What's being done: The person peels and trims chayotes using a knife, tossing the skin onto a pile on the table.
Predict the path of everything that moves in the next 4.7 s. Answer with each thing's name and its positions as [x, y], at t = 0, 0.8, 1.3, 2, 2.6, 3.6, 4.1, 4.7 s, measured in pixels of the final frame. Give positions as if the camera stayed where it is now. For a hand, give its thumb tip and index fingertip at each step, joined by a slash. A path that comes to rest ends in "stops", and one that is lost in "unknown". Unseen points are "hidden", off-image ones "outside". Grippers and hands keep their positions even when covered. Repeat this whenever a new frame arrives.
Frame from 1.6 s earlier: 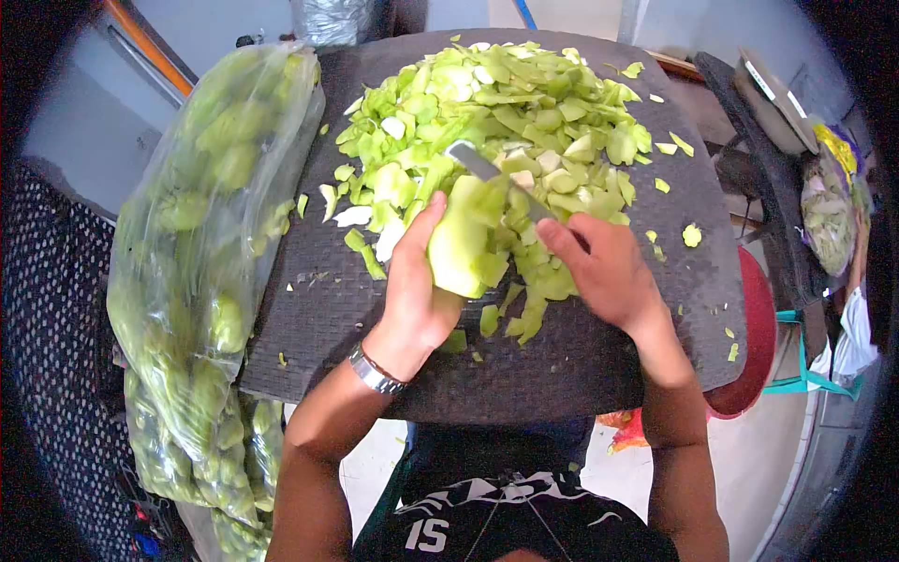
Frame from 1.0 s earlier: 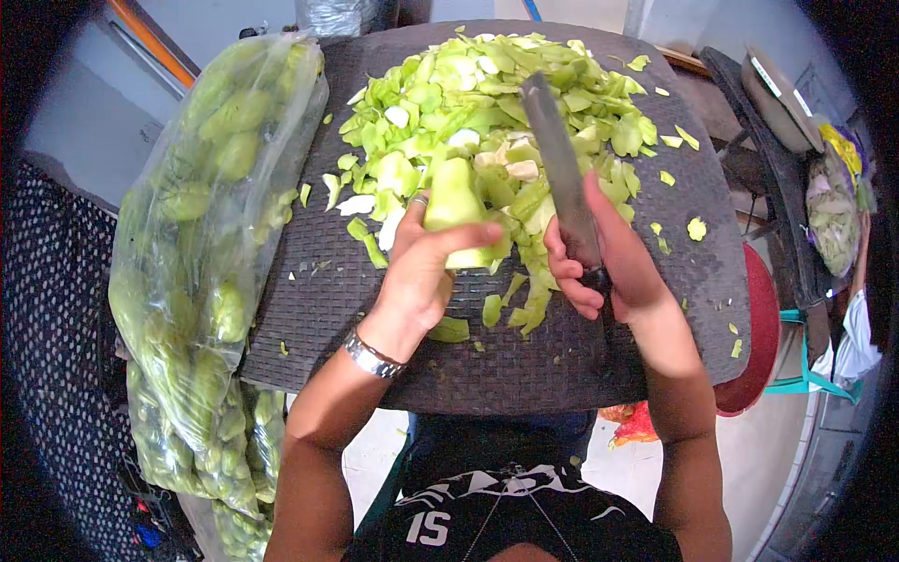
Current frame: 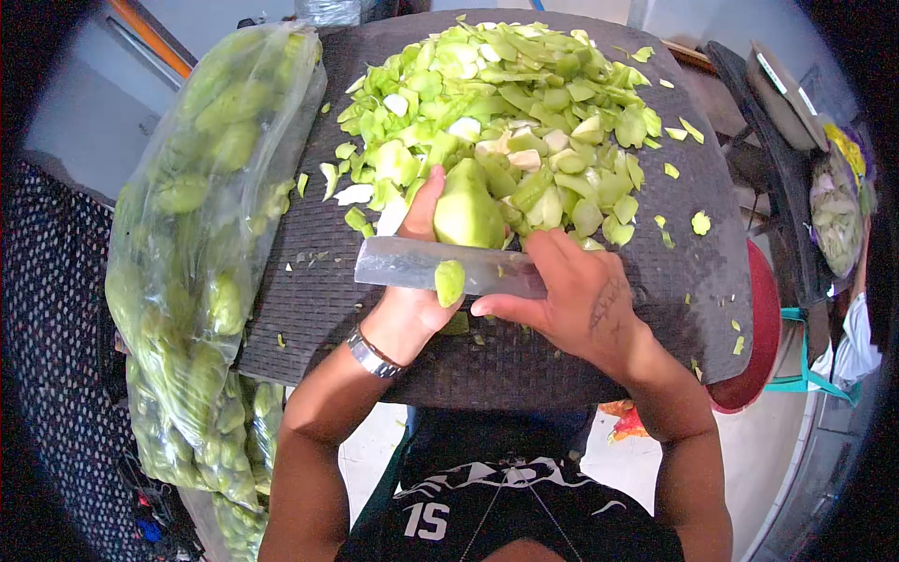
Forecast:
kitchen knife: [471, 270] [472, 258] [555, 152] [560, 153] [463, 276] [460, 278] [473, 249] [467, 272]
peeled green chayote: [468, 214] [479, 212] [483, 229] [483, 234] [468, 218] [473, 224] stops
left hand: [428, 176]/[481, 177] [443, 176]/[492, 180] [457, 180]/[509, 185] [456, 182]/[506, 190] [441, 179]/[481, 182] [447, 190]/[489, 187] [437, 191]/[474, 184] [446, 182]/[487, 181]
right hand: [483, 315]/[534, 261] [487, 300]/[536, 267] [568, 192]/[603, 212] [570, 195]/[607, 214] [480, 315]/[529, 266] [479, 315]/[530, 270] [497, 278]/[548, 250] [488, 302]/[539, 267]

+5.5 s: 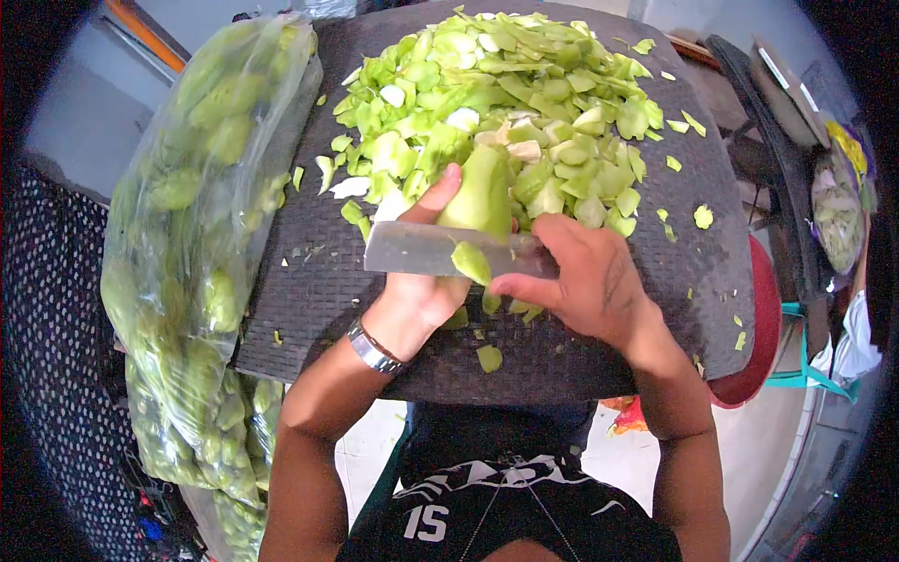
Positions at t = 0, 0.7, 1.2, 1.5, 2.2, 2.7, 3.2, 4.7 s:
kitchen knife: [478, 254] [481, 245] [563, 147] [514, 179] [496, 198] [477, 237] [567, 144] [481, 231]
peeled green chayote: [476, 204] [485, 214] [471, 213] [454, 204] [474, 211] [480, 203] stops
left hand: [445, 169]/[488, 167] [452, 170]/[495, 170] [448, 170]/[492, 177] [422, 158]/[462, 158] [446, 169]/[487, 174] [450, 168]/[486, 167] [452, 166]/[498, 179] [454, 176]/[480, 169]
right hand: [497, 285]/[548, 252] [500, 281]/[552, 255] [582, 194]/[625, 199] [541, 224]/[583, 230] [527, 231]/[573, 229] [498, 278]/[552, 255] [580, 184]/[623, 201] [500, 271]/[553, 248]

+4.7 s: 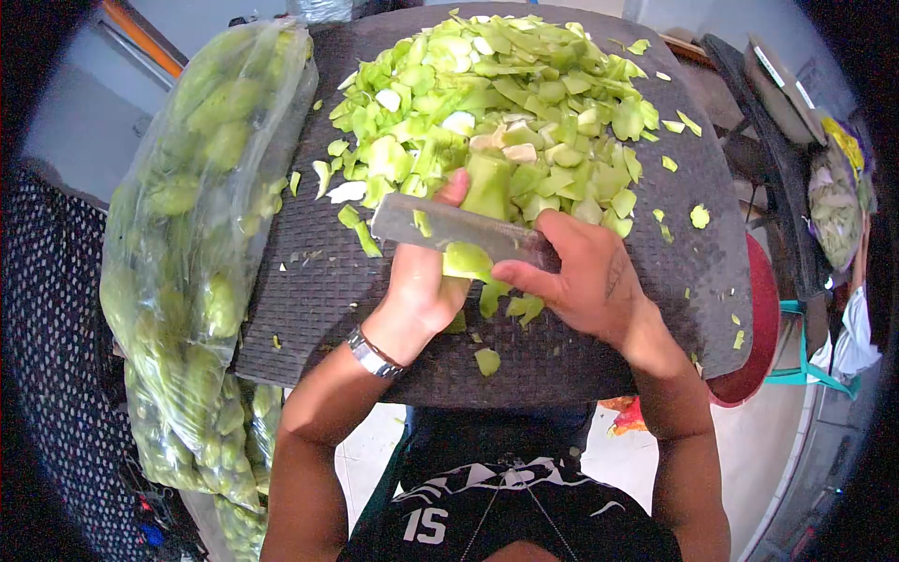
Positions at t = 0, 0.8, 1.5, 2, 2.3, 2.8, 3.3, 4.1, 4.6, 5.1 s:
kitchen knife: [478, 235] [527, 161] [467, 262] [476, 254] [516, 172] [470, 267] [516, 172] [514, 176] [464, 271] [551, 166]
peeled green chayote: [480, 211] [456, 194] [465, 211] [471, 216] [464, 213] [480, 215] [472, 215] [470, 208] [468, 208] [451, 199]
left hand: [449, 180]/[476, 173] [470, 199]/[473, 159] [438, 175]/[483, 183] [443, 178]/[484, 184] [435, 167]/[480, 171] [450, 175]/[498, 172] [441, 165]/[488, 170] [430, 151]/[477, 160] [440, 165]/[489, 167] [418, 162]/[466, 164]
right hand: [497, 274]/[549, 251] [550, 209]/[587, 236] [486, 301]/[539, 257] [498, 287]/[541, 242] [539, 219]/[585, 229] [496, 299]/[543, 259] [541, 226]/[582, 227] [539, 221]/[582, 229] [485, 306]/[537, 262] [570, 212]/[608, 215]

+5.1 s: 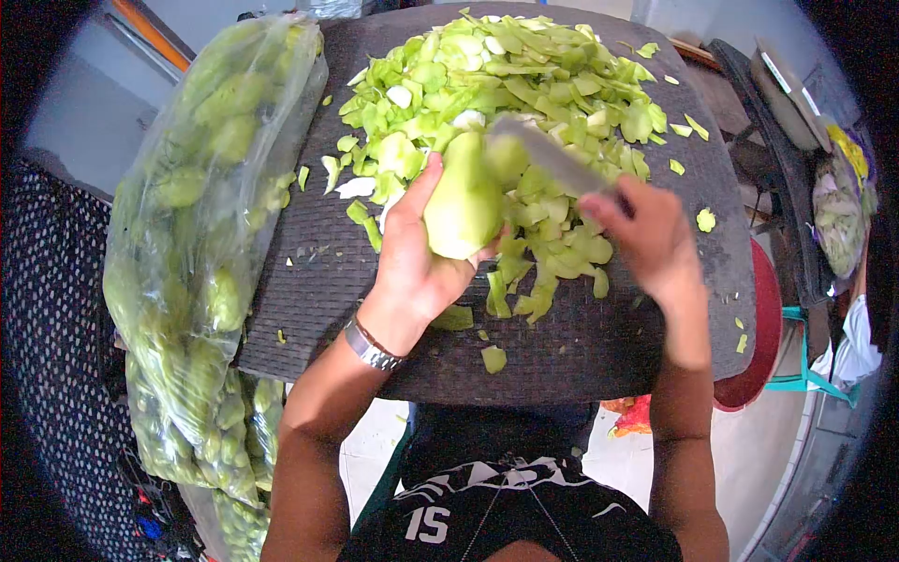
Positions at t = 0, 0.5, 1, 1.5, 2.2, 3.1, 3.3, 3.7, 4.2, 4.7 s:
kitchen knife: [562, 166] [482, 244] [590, 129] [505, 220] [478, 272] [539, 172] [482, 249] [501, 231] [487, 247] [578, 144]
peeled green chayote: [462, 197] [486, 194] [502, 216] [500, 216] [477, 207] [479, 212] [476, 204] [482, 208] [484, 202] [486, 216]
left hand: [430, 158]/[478, 161] [447, 168]/[491, 167] [463, 168]/[519, 175] [458, 176]/[505, 180] [452, 168]/[493, 180] [452, 171]/[488, 175] [437, 170]/[479, 167] [444, 171]/[483, 171] [454, 179]/[484, 165] [466, 177]/[505, 184]
right hand: [580, 212]/[617, 216] [503, 284]/[557, 254] [598, 182]/[633, 200] [532, 257]/[583, 235] [495, 309]/[542, 260] [552, 223]/[598, 226] [504, 284]/[555, 257] [523, 265]/[569, 246] [510, 283]/[560, 259] [592, 182]/[625, 214]

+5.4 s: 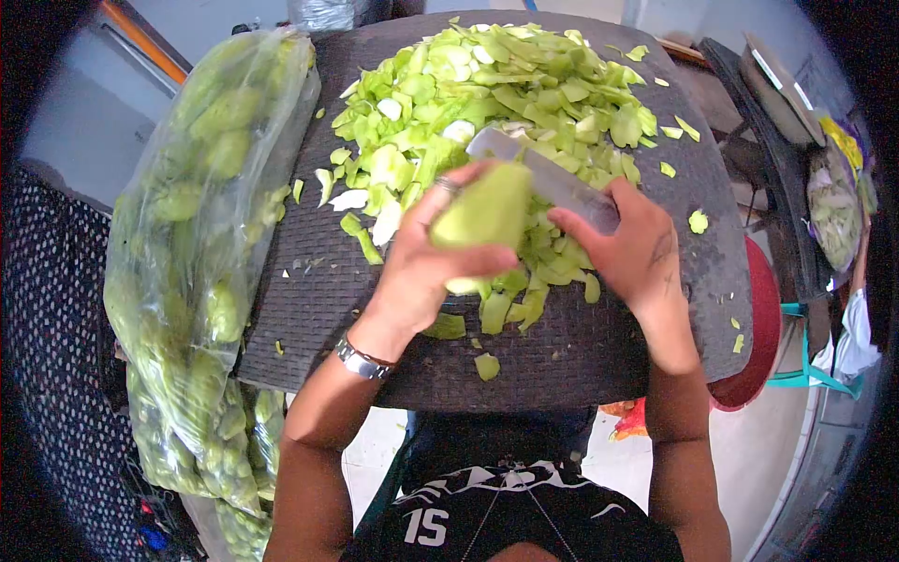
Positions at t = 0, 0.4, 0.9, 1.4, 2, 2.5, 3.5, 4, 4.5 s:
kitchen knife: [553, 180] [553, 179] [560, 158] [484, 201] [469, 264] [461, 267] [441, 265] [417, 306] [411, 314]
peeled green chayote: [482, 214] [476, 205] [411, 194] [428, 210] [435, 274] [433, 271] [442, 285] [432, 296] [423, 302]
left hand: [512, 258]/[490, 167] [502, 249]/[461, 142] [388, 154]/[425, 151] [380, 159]/[426, 158] [382, 214]/[436, 218] [376, 219]/[435, 224] [421, 262]/[457, 241] [351, 234]/[425, 246] [326, 257]/[408, 256]
right hand: [563, 217]/[608, 213] [573, 220]/[608, 201] [565, 212]/[574, 233] [509, 269]/[519, 276] [490, 348]/[505, 332] [481, 352]/[498, 339] [481, 351]/[507, 338] [468, 373]/[489, 358] [468, 378]/[491, 362]

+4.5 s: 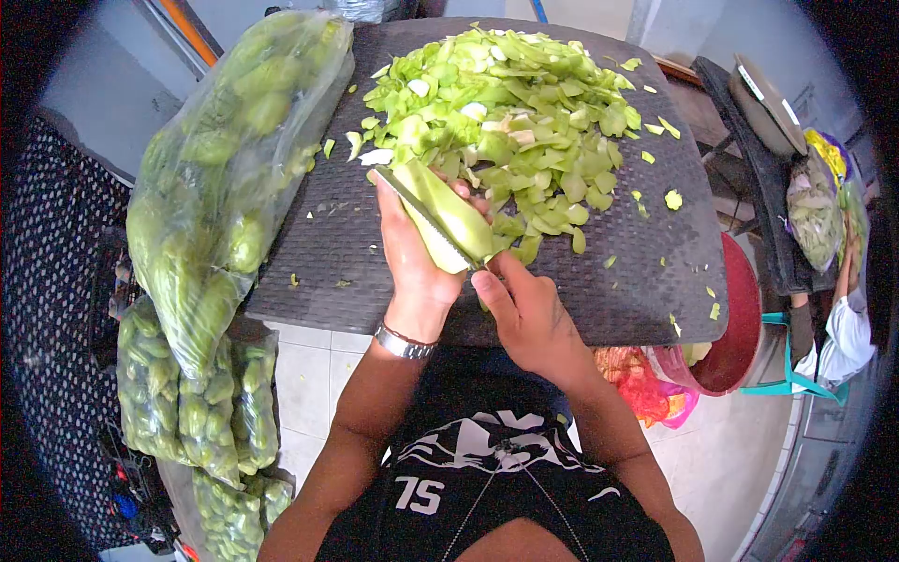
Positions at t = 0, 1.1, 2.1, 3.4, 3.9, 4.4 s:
kitchen knife: [433, 225] [476, 216] [498, 222] [480, 155] [477, 162] [473, 163]
peeled green chayote: [444, 216] [471, 212] [450, 237] [406, 108] [395, 108] [404, 112]
left hand: [369, 175]/[437, 177] [492, 176]/[487, 171] [462, 231]/[408, 195] [367, 83]/[413, 78] [358, 78]/[394, 78] [374, 75]/[406, 78]
right hand: [477, 276]/[494, 278] [500, 251]/[513, 248] [523, 239]/[525, 266] [507, 191]/[495, 139] [507, 197]/[489, 145] [503, 199]/[487, 150]

